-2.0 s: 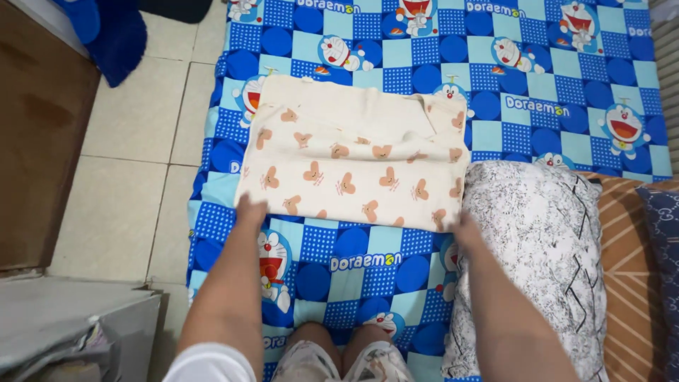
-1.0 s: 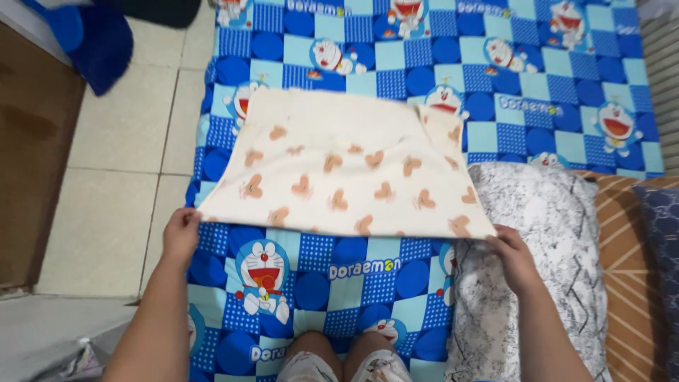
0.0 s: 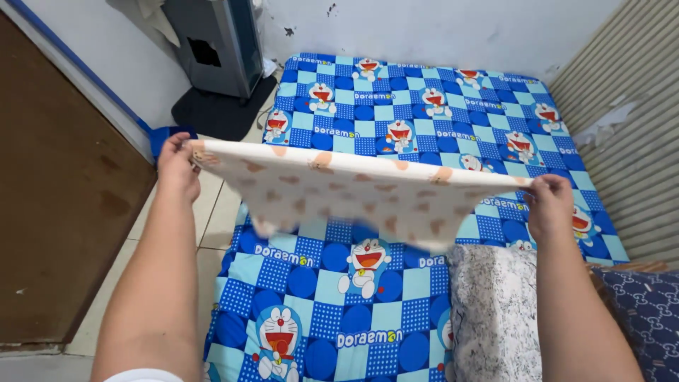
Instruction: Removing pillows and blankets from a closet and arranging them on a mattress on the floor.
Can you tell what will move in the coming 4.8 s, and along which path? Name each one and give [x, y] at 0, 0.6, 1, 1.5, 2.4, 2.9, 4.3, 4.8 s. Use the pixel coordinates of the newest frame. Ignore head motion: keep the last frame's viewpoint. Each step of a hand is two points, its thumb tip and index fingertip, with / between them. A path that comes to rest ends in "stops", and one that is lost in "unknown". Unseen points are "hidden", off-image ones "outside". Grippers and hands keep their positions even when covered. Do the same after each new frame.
cream blanket with brown hearts: [355, 196] [334, 256] [332, 270] [355, 274] [371, 264] [391, 273] [484, 316] [657, 290]
left hand: [189, 144]/[186, 134] [213, 302]/[214, 295] [210, 325]/[205, 318] [298, 287]/[292, 274] [397, 306]/[396, 290] [368, 335]/[362, 321] [420, 227]/[423, 220] [561, 277]/[563, 267]
right hand: [533, 181]/[541, 176] [461, 325]/[454, 314] [448, 350]/[445, 339] [404, 322]/[399, 310] [401, 270]/[388, 242] [438, 341]/[452, 329] [578, 278]/[583, 270] outside

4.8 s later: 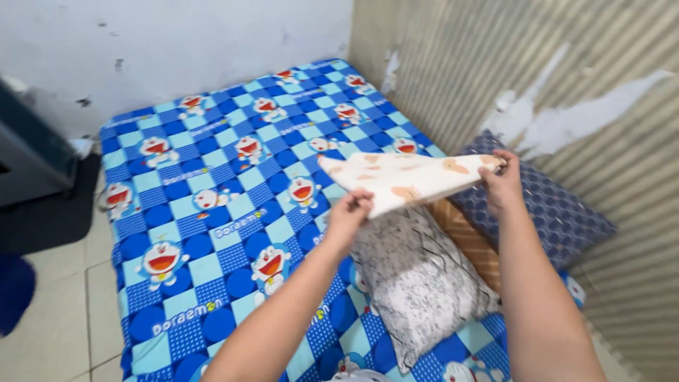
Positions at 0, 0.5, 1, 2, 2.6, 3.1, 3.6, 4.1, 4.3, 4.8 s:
cream blanket with brown hearts: [408, 178] [419, 248] [403, 291] stops
left hand: [369, 203]/[369, 197] [422, 311]/[426, 300] [374, 301]/[380, 292] [250, 375]/[249, 360] outside outside outside outside outside unknown
right hand: [478, 168]/[494, 151] [491, 299]/[500, 285] [418, 298]/[418, 286] [323, 338]/[315, 328] outside/[290, 371] outside outside outside outside outside

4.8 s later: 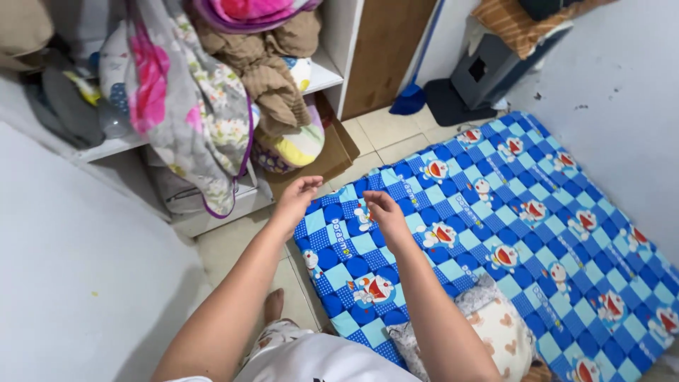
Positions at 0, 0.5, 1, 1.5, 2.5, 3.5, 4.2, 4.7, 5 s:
gray and purple floral blanket: [202, 80] [202, 80] [202, 80] [205, 73] [227, 82] [316, 103] [390, 179] [396, 264] [390, 269]
left hand: [315, 189]/[321, 180] [256, 162]/[262, 152] [192, 100]/[197, 91] [163, 63]/[168, 54] [165, 62]/[165, 48] [187, 51]/[156, 26] [283, 114]/[298, 85] [391, 182]/[403, 214] [404, 186]/[420, 209]
right hand: [370, 202]/[364, 194] [323, 169]/[317, 161] [249, 107]/[245, 97] [183, 17]/outside outside [393, 2]/outside [483, 115]/[477, 84] [480, 201]/[471, 180] [421, 210]/[416, 200]

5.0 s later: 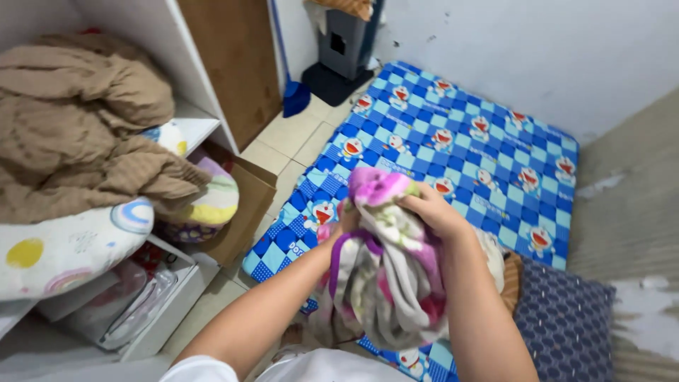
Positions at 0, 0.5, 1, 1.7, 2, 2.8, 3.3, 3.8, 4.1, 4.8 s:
gray and purple floral blanket: [384, 260] [427, 170] [445, 150] [429, 165] [446, 139] [403, 182] [411, 169] [386, 206] [386, 203] [389, 193]
left hand: [366, 184]/[390, 197] [422, 133]/[442, 135] [438, 116]/[451, 111] [446, 129]/[452, 121] [468, 90]/[474, 79] [399, 198]/[399, 206] [332, 138]/[352, 144] [324, 196]/[329, 199] [340, 190]/[348, 195] [342, 174]/[346, 180]
right hand: [398, 202]/[387, 194] [454, 149]/[465, 127] [478, 131]/[489, 112] [469, 128]/[478, 112] [495, 93]/[507, 73] [409, 204]/[396, 209] [462, 232]/[460, 220] [430, 275]/[429, 273] [434, 265]/[443, 263] [429, 236]/[424, 236]

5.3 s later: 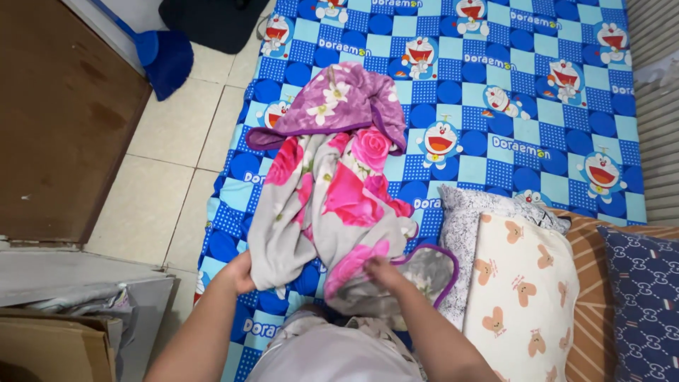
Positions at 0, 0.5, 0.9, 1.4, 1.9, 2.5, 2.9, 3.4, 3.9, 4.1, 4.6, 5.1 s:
gray and purple floral blanket: [339, 191] [336, 190] [350, 181] [353, 156] [334, 174] [334, 184] [361, 153] [359, 177] [366, 189] [385, 168] [410, 1] [401, 128]
left hand: [266, 239]/[285, 241] [272, 225]/[289, 228] [178, 87]/[191, 82] [236, 132]/[248, 127] [338, 228]/[332, 215] [322, 244]/[330, 236] [171, 61]/[192, 59] [67, 130]/[127, 125] [259, 219]/[254, 187] [215, 11]/[226, 10] outside [132, 41]/[134, 38]
right hand: [364, 265]/[364, 263] [388, 232]/[382, 243] [533, 120]/[505, 112] [475, 214]/[457, 210] [346, 283]/[328, 262] [390, 196]/[379, 194] [582, 71]/[571, 64] outside/[650, 222] [486, 247]/[483, 248] [606, 42]/[598, 41] unknown

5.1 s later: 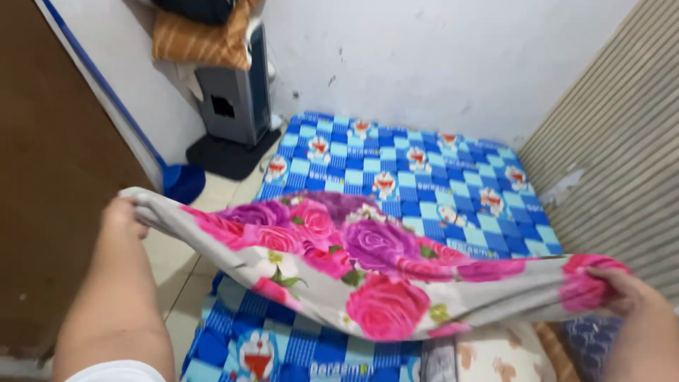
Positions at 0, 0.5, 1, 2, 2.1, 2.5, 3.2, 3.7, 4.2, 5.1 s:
gray and purple floral blanket: [361, 260] [350, 283] [327, 269] [316, 264] [316, 267] [318, 271] [309, 272] stops
left hand: [138, 194]/[140, 191] [202, 223]/[197, 219] [324, 313]/[334, 280] [284, 344]/[285, 319] [310, 352]/[314, 316] [264, 300]/[263, 295] [338, 350]/[343, 317] [345, 342]/[345, 321] [330, 324]/[330, 294] [277, 280]/[271, 260]
right hand: [580, 267]/[575, 271] [521, 260]/[516, 262] [332, 310]/[330, 296] [338, 344]/[334, 331] [327, 343]/[324, 330] [371, 343]/[371, 333] [348, 345]/[336, 328] [361, 291]/[353, 280] [330, 308]/[327, 306] [357, 313]/[355, 299]

